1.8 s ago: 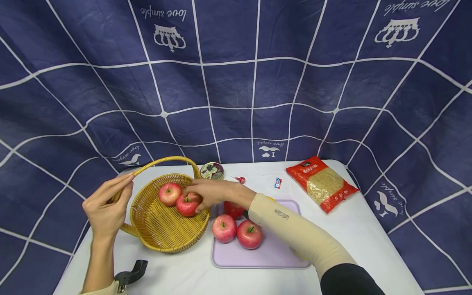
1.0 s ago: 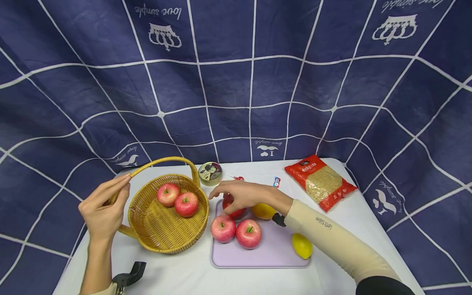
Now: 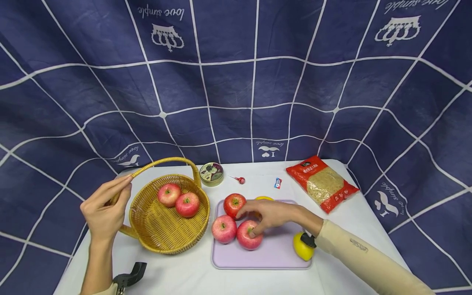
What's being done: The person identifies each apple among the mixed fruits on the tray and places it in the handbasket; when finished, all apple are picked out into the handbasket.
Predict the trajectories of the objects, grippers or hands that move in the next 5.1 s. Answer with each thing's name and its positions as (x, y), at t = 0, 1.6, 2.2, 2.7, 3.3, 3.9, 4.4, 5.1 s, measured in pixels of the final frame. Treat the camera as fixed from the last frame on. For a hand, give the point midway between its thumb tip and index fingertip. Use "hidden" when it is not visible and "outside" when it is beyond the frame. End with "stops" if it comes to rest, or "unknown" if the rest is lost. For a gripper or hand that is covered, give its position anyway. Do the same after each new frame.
pink-red apple with green stem: (250, 235) (250, 239) (249, 240) (248, 239) (246, 238) (241, 237) (235, 237) (220, 235)
right hand: (240, 231) (243, 248) (242, 248) (241, 246) (238, 247) (232, 244) (226, 244) (211, 243)

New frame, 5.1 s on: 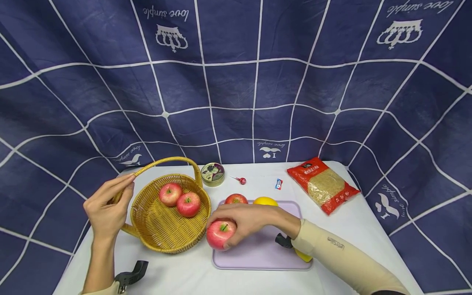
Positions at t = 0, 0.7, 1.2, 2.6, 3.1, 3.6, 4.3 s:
pink-red apple with green stem: (221, 234) (199, 229) (188, 228) (179, 233) stops
right hand: (212, 242) (189, 237) (176, 235) (167, 240) (168, 241) (168, 237) (168, 232)

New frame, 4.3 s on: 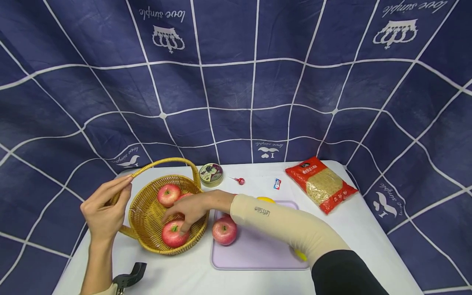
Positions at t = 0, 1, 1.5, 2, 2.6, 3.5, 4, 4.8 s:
pale pink apple: (225, 231) (225, 231) (225, 231) (224, 232) (225, 232) (226, 241) stops
right hand: (166, 233) (206, 220) (214, 224) (218, 233) (215, 238) (217, 249) stops

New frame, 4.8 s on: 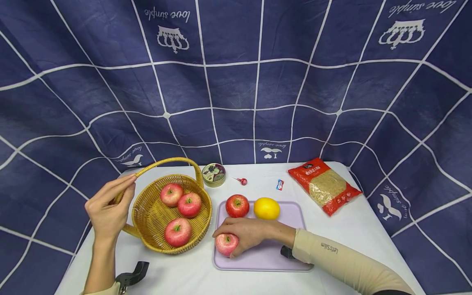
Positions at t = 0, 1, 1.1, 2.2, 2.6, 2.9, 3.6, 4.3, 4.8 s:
pale pink apple: (227, 243) (223, 240) (222, 239) (205, 231) (194, 229) (187, 226) (176, 221) (163, 216) (155, 218)
right hand: (219, 251) (213, 249) (212, 248) (194, 239) (183, 238) (175, 234) (164, 230) (152, 224) (143, 224)

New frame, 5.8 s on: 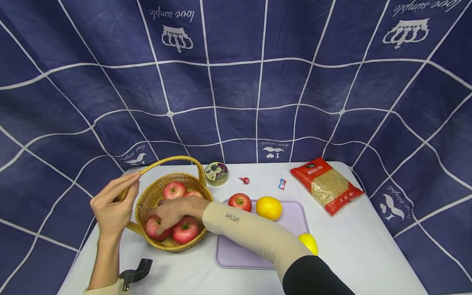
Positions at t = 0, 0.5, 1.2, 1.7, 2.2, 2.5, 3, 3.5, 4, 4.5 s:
right hand: (145, 232) (151, 229) (151, 225) (152, 224) (162, 220) (178, 215) (212, 207) (225, 203) (230, 206) (231, 209)

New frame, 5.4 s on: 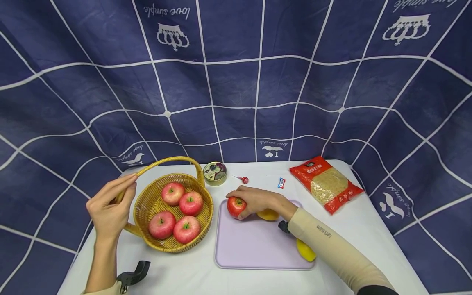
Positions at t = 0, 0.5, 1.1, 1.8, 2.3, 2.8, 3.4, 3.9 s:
deep red apple: (237, 206) (236, 207) (234, 206) (228, 206) (223, 207) (210, 209) (191, 209) (173, 205)
right hand: (229, 211) (229, 210) (227, 209) (219, 209) (212, 209) (200, 210) (181, 213) (161, 210)

